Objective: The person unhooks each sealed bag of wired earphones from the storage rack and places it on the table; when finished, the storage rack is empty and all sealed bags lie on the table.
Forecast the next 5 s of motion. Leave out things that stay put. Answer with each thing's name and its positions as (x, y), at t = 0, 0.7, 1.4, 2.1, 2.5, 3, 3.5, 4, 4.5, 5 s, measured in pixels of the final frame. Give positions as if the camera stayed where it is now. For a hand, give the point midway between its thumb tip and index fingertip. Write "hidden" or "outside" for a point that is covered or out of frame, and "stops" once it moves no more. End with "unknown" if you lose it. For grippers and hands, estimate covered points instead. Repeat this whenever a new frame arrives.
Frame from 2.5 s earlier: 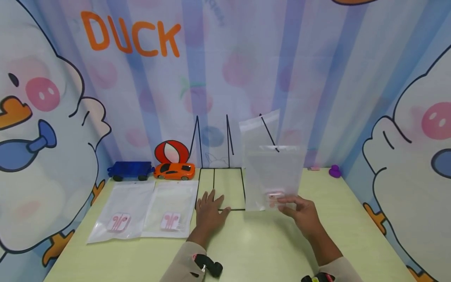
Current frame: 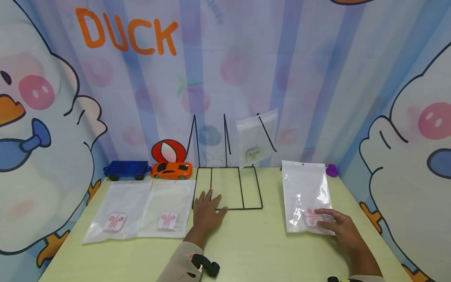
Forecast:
sealed bag with pink earphones: (307, 197) (299, 202) (295, 206) (294, 206) (294, 206) (284, 205) stops
right hand: (307, 210) (300, 209) (298, 210) (297, 212) (297, 212) (300, 208) (293, 191) (278, 172) (270, 161) (266, 154)

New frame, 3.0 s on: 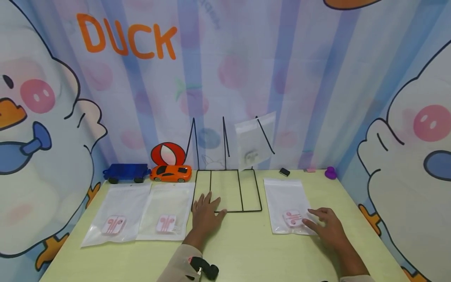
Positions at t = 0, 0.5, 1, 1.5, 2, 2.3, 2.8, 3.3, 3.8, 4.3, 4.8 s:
right hand: (299, 210) (292, 193) (277, 174) (269, 163) (265, 156) (264, 154) (261, 154) (255, 161) (250, 164) (250, 165) (250, 169)

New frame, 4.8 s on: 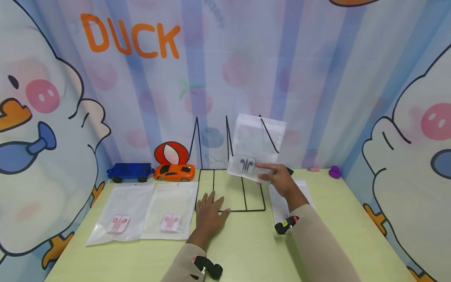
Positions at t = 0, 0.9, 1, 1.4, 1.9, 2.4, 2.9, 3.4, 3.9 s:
sealed bag with black earphones: (256, 148) (262, 159) (262, 161) (266, 167) (272, 176) (280, 187) (292, 196) (313, 196) hidden
right hand: (254, 169) (262, 178) (263, 180) (267, 186) (274, 196) (283, 206) (296, 213) (314, 210) unknown

